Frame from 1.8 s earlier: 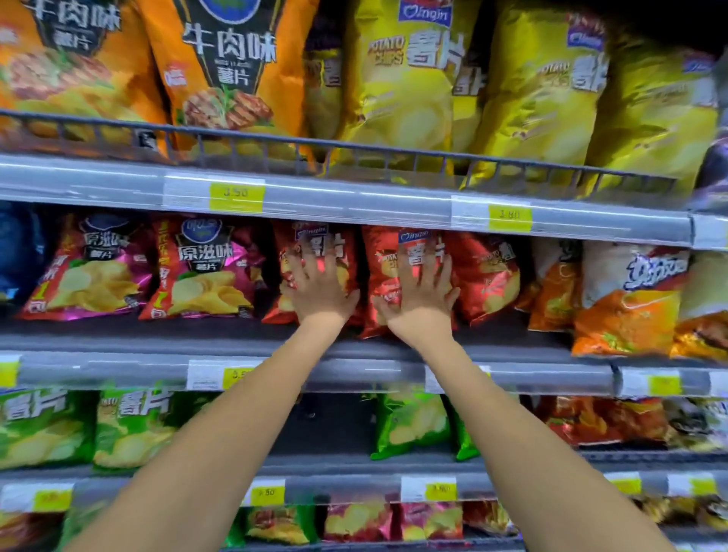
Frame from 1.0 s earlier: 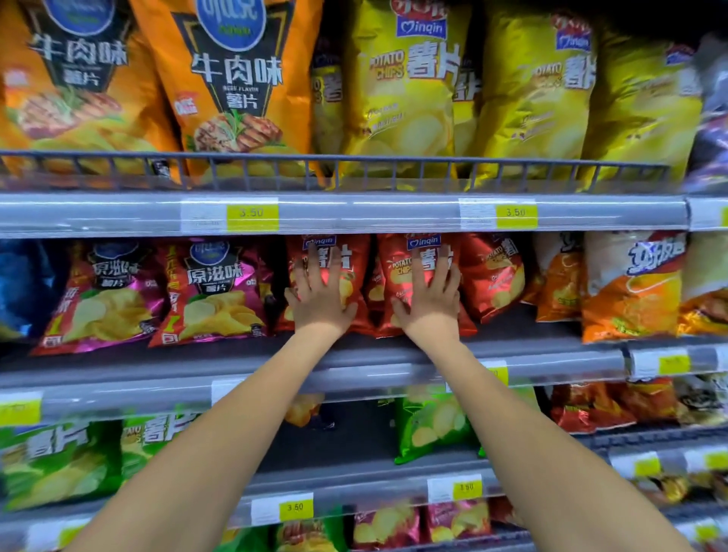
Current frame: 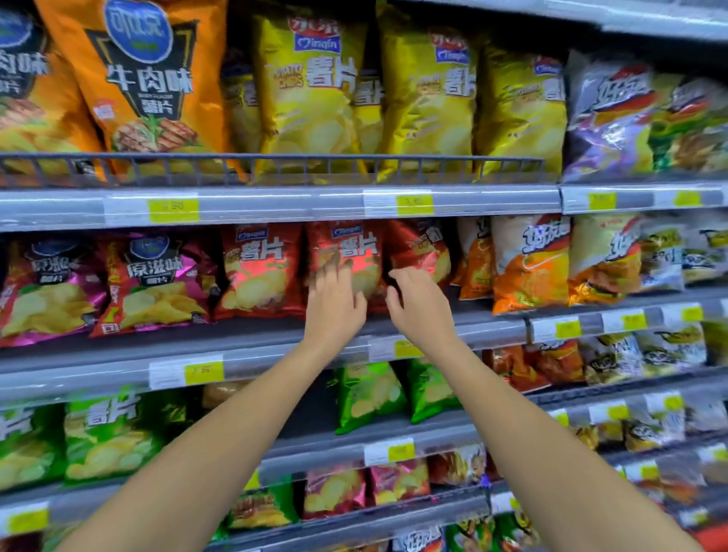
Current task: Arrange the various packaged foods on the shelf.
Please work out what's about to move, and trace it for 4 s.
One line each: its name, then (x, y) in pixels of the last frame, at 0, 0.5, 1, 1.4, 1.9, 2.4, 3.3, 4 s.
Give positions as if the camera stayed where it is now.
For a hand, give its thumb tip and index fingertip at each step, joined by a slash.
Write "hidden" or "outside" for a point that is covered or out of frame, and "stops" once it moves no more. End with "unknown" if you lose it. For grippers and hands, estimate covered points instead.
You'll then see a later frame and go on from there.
red potato chip bag: (419, 250) (419, 250) (425, 253) (428, 252) (427, 252) (447, 253) stops
orange and cream steak-flavor chip bag: (605, 258) (605, 258) (605, 258) (605, 258) (605, 258) (605, 258) (577, 257) (583, 255)
left hand: (357, 292)/(347, 265) (438, 287)/(400, 264) (448, 257)/(389, 251) (427, 265)/(392, 239) (412, 274)/(412, 236) (483, 258)/(468, 237) (556, 276)/(534, 229) (555, 283)/(540, 234)
right hand: (391, 288)/(393, 282) (473, 298)/(466, 273) (505, 307)/(517, 262) (503, 299)/(514, 254) (498, 301)/(511, 256) (529, 290)/(525, 260) (575, 264)/(603, 220) (578, 268)/(616, 231)

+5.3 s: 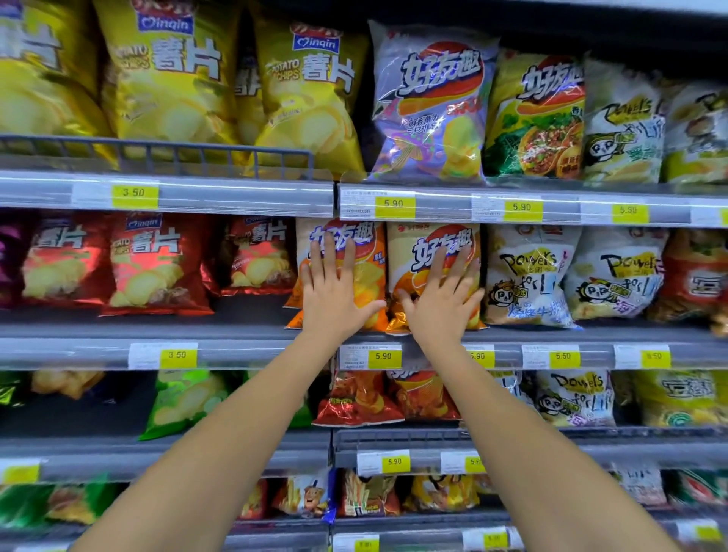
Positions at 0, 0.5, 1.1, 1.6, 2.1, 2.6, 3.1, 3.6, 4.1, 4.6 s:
orange and white ridged chip bag: (341, 274) (320, 277) stops
white Powers for Life bag with blue lettering: (530, 275) (530, 275) (527, 274) (539, 274) (546, 273) (537, 275) (536, 275) (530, 274) stops
left hand: (384, 300)/(347, 236) (501, 307)/(499, 261) (566, 284)/(546, 243) (575, 279)/(564, 241) (585, 293)/(567, 249) (553, 306)/(526, 258) (554, 305)/(524, 274) (568, 296)/(546, 254) (623, 306)/(601, 275) outside
right hand: (397, 289)/(444, 247) (526, 294)/(539, 269) (592, 280)/(610, 247) (589, 293)/(613, 248) (612, 288)/(652, 251) (611, 287)/(648, 254) (615, 297)/(659, 270) (607, 296)/(627, 257) (657, 311)/(658, 284) outside

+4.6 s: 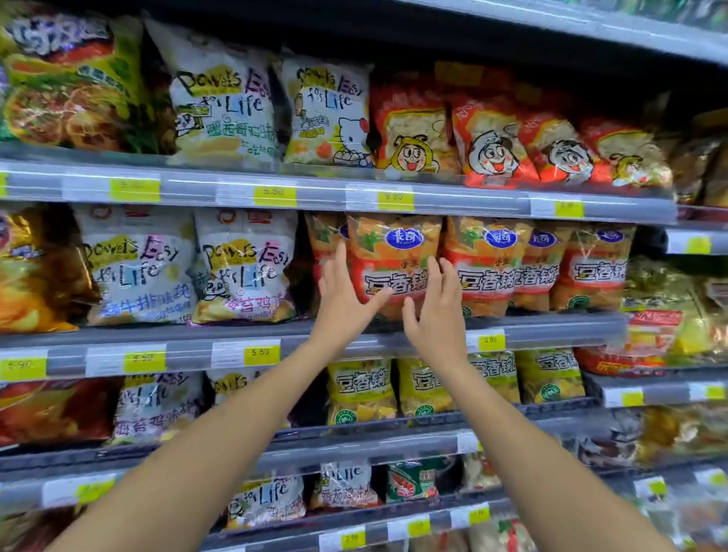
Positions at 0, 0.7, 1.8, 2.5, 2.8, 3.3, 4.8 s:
white Powers for Life bag with purple lettering: (245, 265) (245, 265) (245, 265) (233, 264) (237, 264) (234, 265) (230, 262)
orange and red millet crisp bag: (392, 266) (369, 265) stops
left hand: (393, 287)/(338, 239) (365, 270)/(327, 242) (353, 306)/(336, 255) (283, 286)/(255, 236) (265, 286)/(255, 236) (276, 285)/(247, 237) (404, 288)/(382, 244)
right hand: (407, 297)/(430, 260) (376, 295)/(394, 248) (383, 298)/(400, 242) (343, 290)/(361, 246) (344, 290)/(361, 246) (341, 293)/(362, 243) (452, 285)/(477, 239)

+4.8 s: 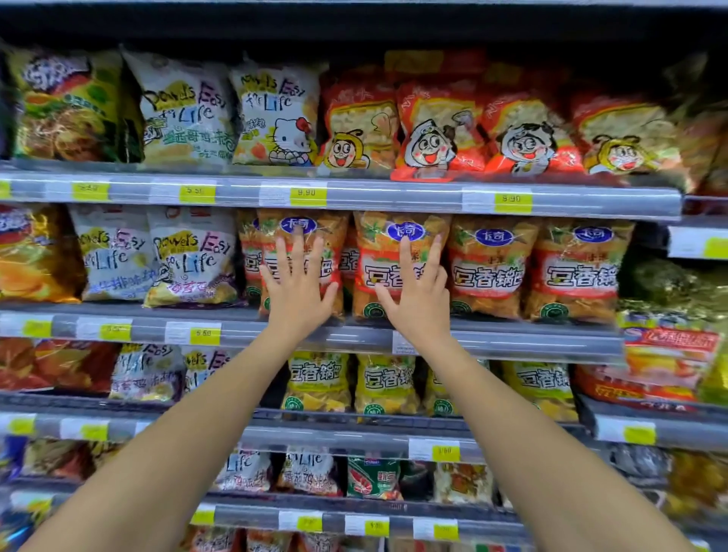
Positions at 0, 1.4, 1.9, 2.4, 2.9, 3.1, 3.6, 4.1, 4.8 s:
left hand: (333, 283)/(313, 240) (501, 407)/(503, 362) (497, 422)/(481, 381) (491, 429)/(486, 386) (365, 417)/(351, 385) (343, 408)/(335, 374) (335, 410)/(337, 371) (282, 431)/(287, 394) (132, 418)/(142, 373)
right hand: (377, 283)/(407, 237) (572, 396)/(576, 354) (529, 421)/(535, 388) (514, 420)/(523, 387) (404, 414)/(402, 378) (372, 412)/(377, 376) (366, 410)/(376, 376) (327, 417)/(334, 403) (176, 414)/(188, 372)

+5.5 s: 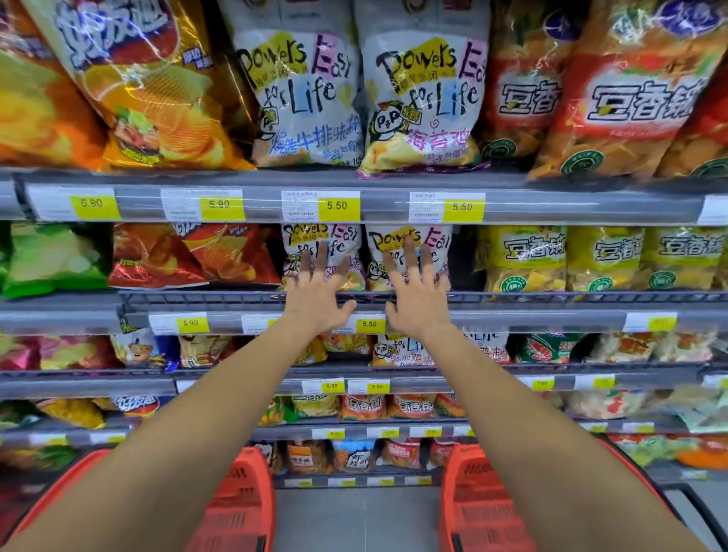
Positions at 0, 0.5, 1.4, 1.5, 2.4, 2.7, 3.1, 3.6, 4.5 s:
left hand: (356, 299)/(348, 251) (328, 311)/(328, 275) (174, 287)/(168, 246) (178, 287)/(177, 251) (172, 293)/(179, 271) (185, 283)/(180, 257) (168, 287)/(170, 269) (16, 299)/(8, 264) outside
right hand: (387, 299)/(390, 248) (372, 304)/(371, 264) (202, 288)/(218, 252) (203, 285)/(224, 256) (191, 284)/(213, 261) (203, 281)/(214, 241) (196, 276)/(217, 246) (56, 292)/(69, 257) (8, 289)/(12, 246)

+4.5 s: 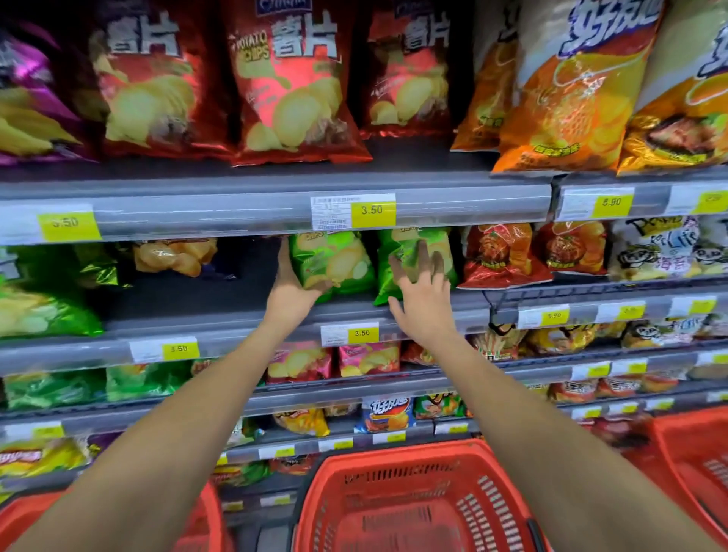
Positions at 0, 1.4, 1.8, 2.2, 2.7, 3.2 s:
left hand: (332, 280)/(285, 238) (332, 300)/(317, 276) (238, 317)/(238, 298) (9, 359)/(17, 340) outside outside
right hand: (391, 293)/(394, 251) (382, 289)/(390, 257) (298, 296)/(303, 285) (79, 320)/(89, 293) (24, 331)/(7, 282) (30, 328)/(18, 276)

